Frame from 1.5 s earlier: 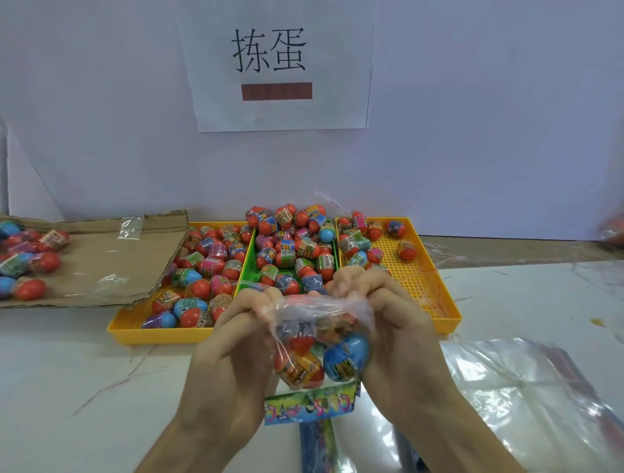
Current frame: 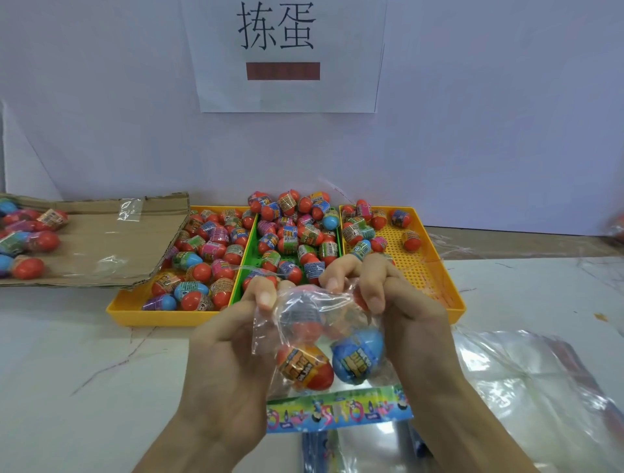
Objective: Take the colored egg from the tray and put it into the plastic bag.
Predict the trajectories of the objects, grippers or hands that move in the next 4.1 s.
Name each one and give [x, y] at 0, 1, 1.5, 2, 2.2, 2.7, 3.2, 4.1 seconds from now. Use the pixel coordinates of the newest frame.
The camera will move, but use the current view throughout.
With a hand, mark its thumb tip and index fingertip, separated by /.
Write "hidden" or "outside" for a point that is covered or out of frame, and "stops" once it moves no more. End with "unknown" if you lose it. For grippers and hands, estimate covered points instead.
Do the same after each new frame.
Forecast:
clear bag filled with colored eggs: [329, 356] hidden hidden [292, 323] [278, 315] [278, 317] [278, 319] [301, 295]

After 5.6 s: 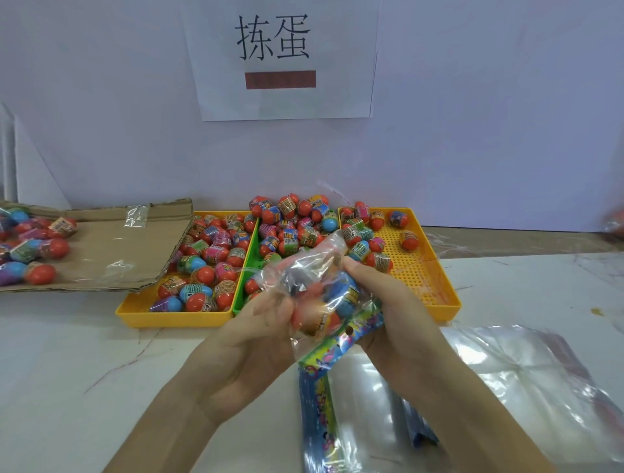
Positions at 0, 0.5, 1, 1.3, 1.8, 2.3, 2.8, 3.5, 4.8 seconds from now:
clear bag filled with colored eggs: [322, 300] [305, 294] [293, 284] [300, 283] [300, 279] [312, 291] [298, 294] [322, 278] [325, 277]
right hand: [337, 262]/[308, 271] [310, 278]/[303, 275] [304, 284]/[304, 258] [293, 300]/[299, 265] [300, 295]/[302, 251] [337, 269]/[321, 262] [318, 274]/[310, 267] [357, 256]/[342, 264] [333, 268]/[360, 224]

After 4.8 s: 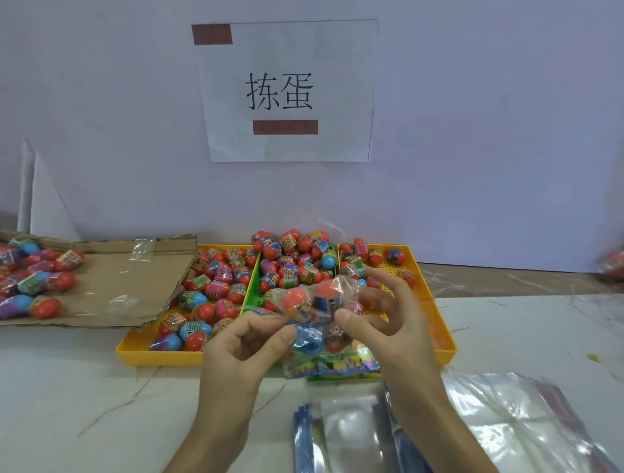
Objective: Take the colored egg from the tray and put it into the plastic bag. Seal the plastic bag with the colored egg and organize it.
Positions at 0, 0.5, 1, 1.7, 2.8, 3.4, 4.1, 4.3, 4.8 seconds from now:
clear bag filled with colored eggs: [322, 325] [382, 313] hidden hidden hidden hidden hidden hidden hidden
clear plastic bag with colorful header: hidden hidden hidden [360, 433] [325, 332] [314, 307] [336, 326] [333, 341] [334, 337]
right hand: [330, 315]/[357, 272] [400, 291]/[398, 280] [491, 255]/[480, 256] [389, 370]/[385, 356] [349, 366]/[348, 296] [362, 329]/[377, 325] [360, 314]/[379, 330] [336, 340]/[363, 356] [325, 350]/[352, 352]

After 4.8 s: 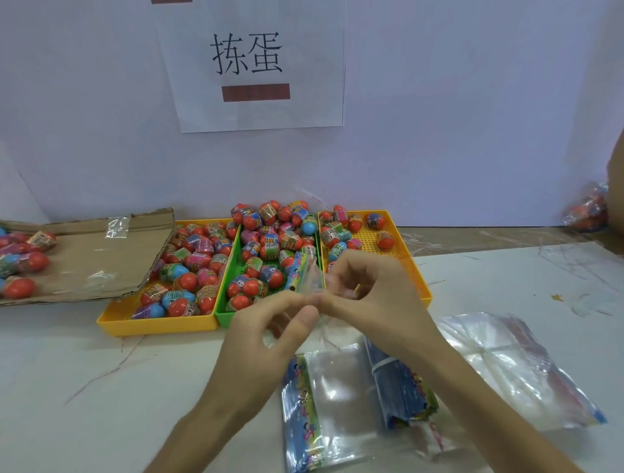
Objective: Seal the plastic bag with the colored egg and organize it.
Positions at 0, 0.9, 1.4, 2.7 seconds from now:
clear plastic bag with colorful header: [310, 283] [297, 270] [295, 285] [255, 312]
left hand: [313, 308]/[326, 314] [281, 287]/[305, 290] [292, 291]/[308, 313] [241, 276]/[274, 269]
right hand: [303, 298]/[329, 298] [307, 303]/[298, 280] [313, 293]/[311, 294] [328, 263]/[318, 252]

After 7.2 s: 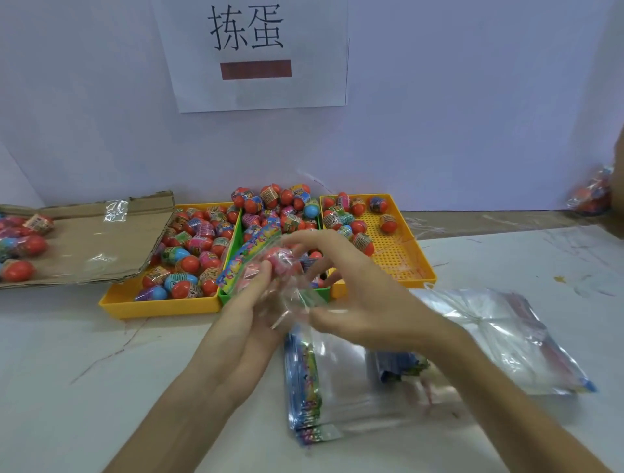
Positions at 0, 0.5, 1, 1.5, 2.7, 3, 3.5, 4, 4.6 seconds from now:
clear plastic bag with colorful header: [273, 278] [264, 271] [244, 268] [273, 267] [267, 273] [266, 270] [269, 269] [270, 268] [269, 273]
red egg with pink wrapper: [281, 260] [270, 258] [240, 249] [280, 255] [262, 262] [255, 260] [268, 256] [273, 253] [265, 259]
red egg with dark green wrapper: hidden hidden [305, 276] [313, 264] [293, 267] [286, 263] [298, 255] [305, 259] [290, 284]
blue egg with green wrapper: hidden [342, 236] hidden hidden [353, 226] [338, 257] [298, 282] [292, 278] [261, 284]
left hand: [270, 259]/[293, 261] [256, 261]/[287, 256] [227, 251]/[255, 240] [294, 277]/[302, 251] [277, 272]/[290, 261] [276, 272]/[286, 263] [285, 267]/[312, 261] [294, 273]/[316, 270] [276, 268]/[300, 262]
right hand: [298, 301]/[282, 243] [353, 236]/[353, 222] [304, 291]/[310, 263] [304, 282]/[320, 249] [350, 226]/[355, 217] [347, 266]/[340, 245] [307, 292]/[310, 274] [303, 285]/[330, 228] [327, 302]/[322, 232]

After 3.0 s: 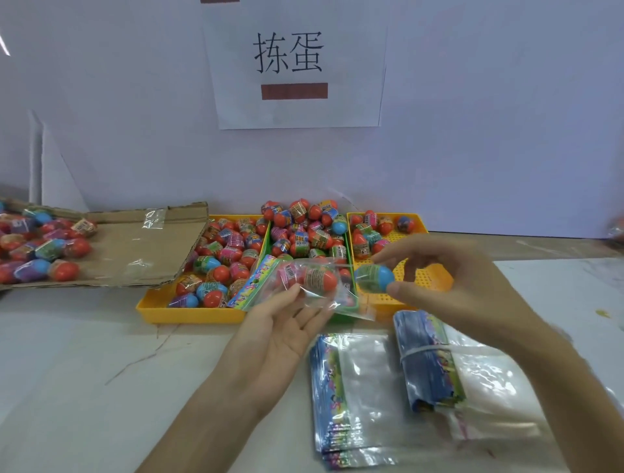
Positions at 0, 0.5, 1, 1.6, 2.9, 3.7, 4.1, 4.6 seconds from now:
clear plastic bag with colorful header: [300, 287] [302, 285] [304, 284] [301, 289] [291, 283] [299, 284] [297, 282] [281, 278]
red egg with pink wrapper: [290, 276] [302, 272] [307, 270] [298, 275] [292, 269] [297, 267] [293, 265] [266, 265]
red egg with dark green wrapper: [320, 281] [331, 273] [339, 278] [322, 301] [325, 289] [327, 276] [321, 273] [301, 259]
blue egg with green wrapper: [374, 278] [331, 300] [325, 296] [293, 299] [279, 290] [288, 285] [277, 287] [257, 283]
red egg with pink wrapper: hidden [386, 245] hidden hidden [371, 287] [323, 302] [305, 297] [293, 285]
left hand: [309, 289]/[321, 280] [318, 284]/[344, 279] [328, 291]/[348, 289] [309, 284]/[331, 279] [313, 288]/[330, 283] [314, 286]/[338, 283] [307, 275]/[333, 269] [288, 268]/[303, 265]
right hand: [382, 288]/[377, 267] [339, 311]/[344, 293] [335, 304]/[365, 248] [358, 322]/[355, 251] [373, 301]/[371, 280] [323, 320]/[342, 306] [336, 298]/[323, 293] [355, 271]/[368, 292]

